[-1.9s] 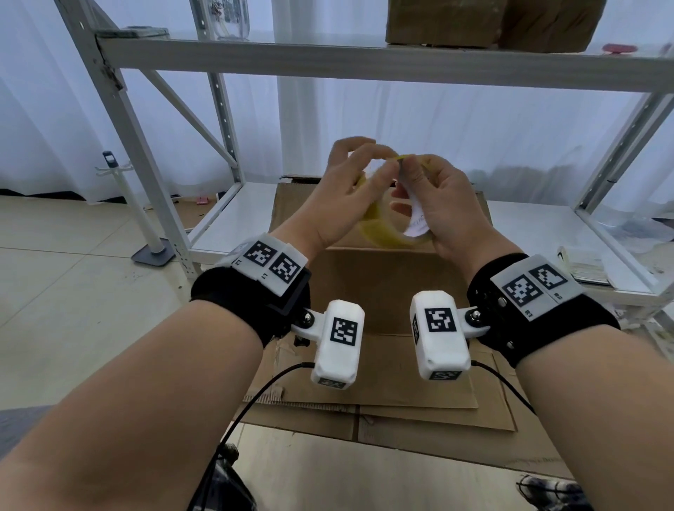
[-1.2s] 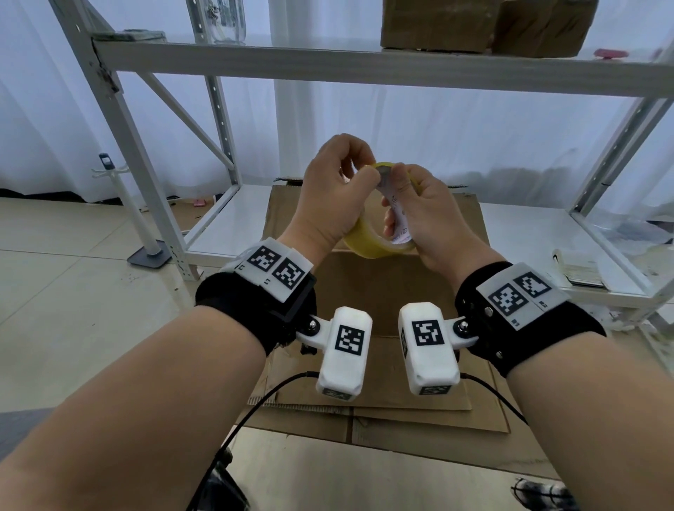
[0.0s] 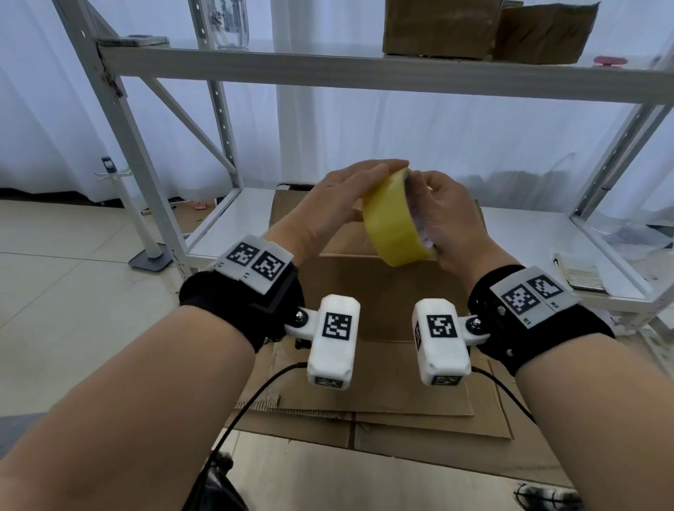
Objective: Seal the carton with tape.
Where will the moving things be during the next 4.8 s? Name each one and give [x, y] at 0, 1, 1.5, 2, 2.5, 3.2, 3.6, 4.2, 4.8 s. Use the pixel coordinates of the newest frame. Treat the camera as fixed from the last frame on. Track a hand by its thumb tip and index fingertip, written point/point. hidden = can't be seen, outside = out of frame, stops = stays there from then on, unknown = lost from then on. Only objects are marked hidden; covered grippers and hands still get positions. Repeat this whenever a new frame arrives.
yellow tape roll: [398, 217] [379, 196] [388, 203] [390, 201] [388, 205] [379, 207] [394, 193] [390, 197] [397, 193]
left hand: [384, 164]/[406, 162] [369, 170]/[364, 155] [359, 191]/[358, 192] [361, 187]/[362, 171] [356, 190]/[359, 190] [350, 198]/[346, 199] [355, 182]/[347, 158] [361, 182]/[361, 183] [369, 174]/[369, 171]
right hand: [405, 166]/[397, 186] [374, 204]/[367, 183] [390, 226]/[374, 203] [388, 215]/[374, 200] [385, 224]/[370, 207] [380, 227]/[364, 208] [396, 204]/[386, 184] [389, 207]/[377, 186] [399, 192]/[386, 185]

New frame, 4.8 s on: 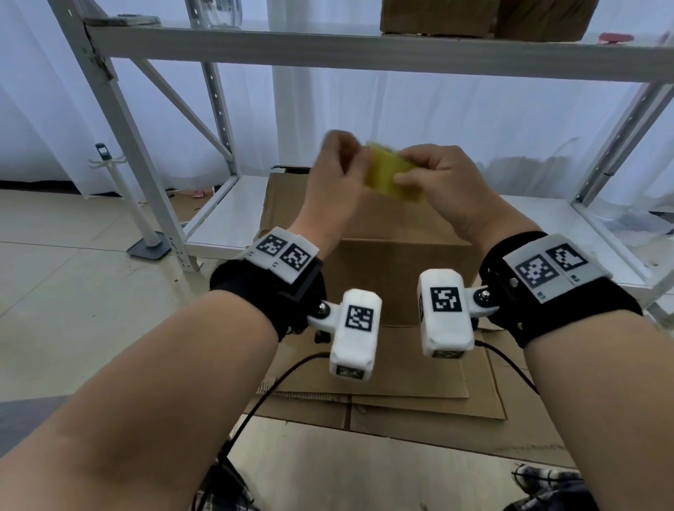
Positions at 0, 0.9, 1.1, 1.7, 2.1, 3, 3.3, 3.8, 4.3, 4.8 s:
yellow tape roll: [392, 174] [354, 206] [355, 206] [352, 208] [351, 208] [360, 225] [362, 228] [358, 231] [362, 193] [387, 164]
left hand: [363, 154]/[363, 151] [350, 147]/[334, 188] [350, 146]/[332, 186] [348, 147]/[332, 188] [348, 150]/[333, 190] [349, 154]/[353, 189] [352, 168]/[352, 197] [350, 173]/[349, 200] [332, 135]/[342, 160] [357, 155]/[360, 141]
right hand: [394, 172]/[381, 166] [357, 193]/[361, 208] [360, 198]/[361, 210] [354, 202]/[357, 210] [351, 207]/[354, 213] [366, 161]/[362, 175] [385, 153]/[377, 186] [380, 157]/[376, 177] [389, 142]/[374, 160] [368, 171]/[372, 174]

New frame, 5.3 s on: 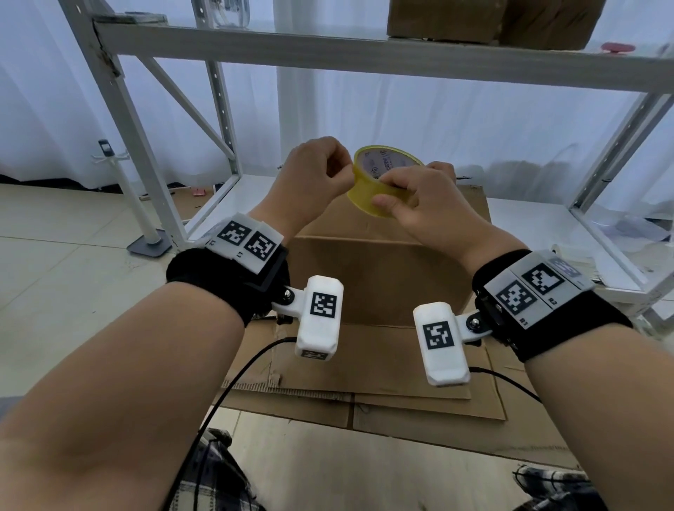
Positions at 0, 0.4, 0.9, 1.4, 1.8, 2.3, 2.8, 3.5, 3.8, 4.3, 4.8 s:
yellow tape roll: [384, 181] [378, 182] [389, 176] [389, 185] [390, 180] [391, 182] [390, 182] [391, 188] [387, 195] [401, 198] [393, 141]
large brown carton: [379, 264] [379, 264] [379, 264] [379, 264] [379, 264] [379, 264] [379, 264] [379, 264] [379, 264] [379, 264] [373, 252]
left hand: [350, 169]/[349, 170] [341, 172]/[340, 167] [364, 157]/[367, 151] [352, 159]/[352, 165] [360, 159]/[362, 147] [355, 159]/[357, 163] [364, 169]/[363, 165] [362, 173]/[362, 170] [361, 182]/[355, 180] [365, 173]/[359, 169] [316, 206]/[304, 164]
right hand: [376, 192]/[371, 190] [368, 187]/[369, 190] [378, 177]/[381, 182] [380, 187]/[377, 191] [382, 177]/[385, 182] [381, 181]/[382, 185] [384, 175]/[388, 180] [381, 180]/[390, 185] [375, 192]/[387, 197] [384, 183]/[381, 176] [362, 148]/[358, 148]

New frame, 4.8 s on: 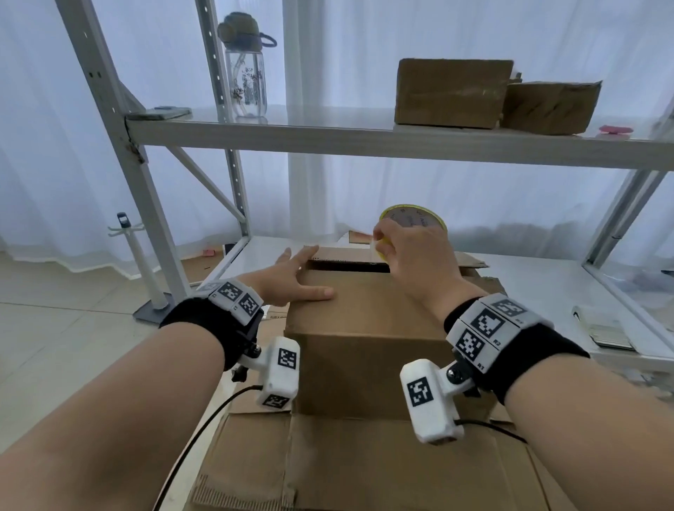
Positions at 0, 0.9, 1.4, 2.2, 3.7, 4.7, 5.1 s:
yellow tape roll: [412, 232] [409, 317] [401, 312] [396, 316] [432, 315] [445, 326] [446, 323]
large brown carton: [395, 342] [445, 388] [452, 386] stops
left hand: [334, 294]/[319, 247] [378, 347]/[353, 316] [388, 334]/[370, 311] [364, 319]/[360, 326] [364, 352]/[345, 302] [365, 299]/[347, 278] [364, 308]/[363, 298]
right hand: [381, 239]/[376, 237] [395, 308]/[386, 301] [367, 314]/[374, 308] [365, 316]/[368, 308] [405, 312]/[404, 305] [410, 327]/[408, 328] [409, 324]/[406, 324]

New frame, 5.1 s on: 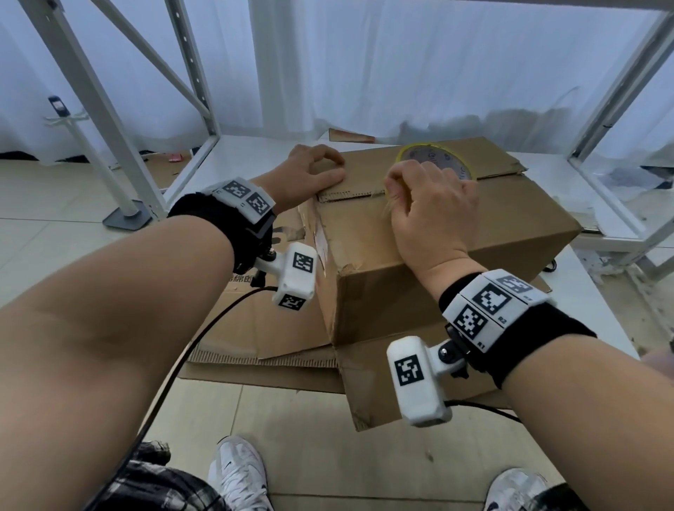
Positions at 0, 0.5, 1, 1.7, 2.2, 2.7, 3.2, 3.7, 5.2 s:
yellow tape roll: [432, 174] [439, 173] [399, 162] [367, 172] [349, 178] [343, 178] [342, 165] [334, 165] [326, 166]
left hand: [345, 173]/[344, 166] [342, 181]/[349, 172] [358, 206]/[353, 185] [346, 207]/[333, 189] [264, 125]/[299, 177] [295, 210]/[293, 214] [299, 222]/[301, 220] [303, 230]/[305, 227] [315, 231]/[311, 252]
right hand: [392, 177]/[389, 180] [403, 169]/[400, 170] [369, 127]/[370, 139] [313, 142]/[318, 156] [284, 189]/[311, 176] [285, 153]/[296, 164] [306, 139]/[341, 132] [292, 148]/[345, 126] [288, 148]/[338, 124]

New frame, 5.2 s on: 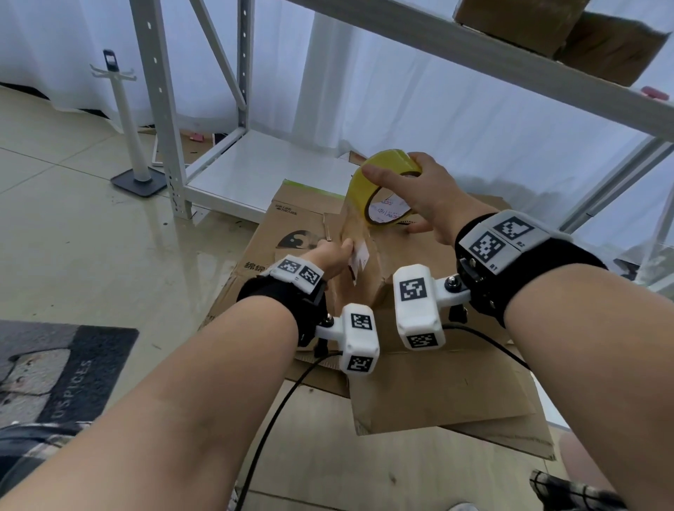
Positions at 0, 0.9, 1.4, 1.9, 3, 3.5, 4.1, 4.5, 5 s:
yellow tape roll: [385, 189] [386, 187] [396, 189] [407, 190] [450, 184] [468, 197] [471, 197] [466, 194] [474, 196]
left hand: [350, 241]/[337, 259] [351, 191]/[378, 218] [416, 242]/[352, 219] [414, 238]/[389, 185] [397, 234]/[384, 202] [386, 205]/[382, 207] [413, 226]/[389, 205] [408, 234]/[401, 195] [411, 192]/[401, 190]
right hand: [365, 166]/[401, 156] [376, 152]/[398, 166] [389, 158]/[412, 168] [402, 165]/[416, 169] [427, 174]/[473, 164] [436, 198]/[496, 179] [440, 200]/[498, 176] [439, 193]/[494, 174] [445, 197]/[506, 176]

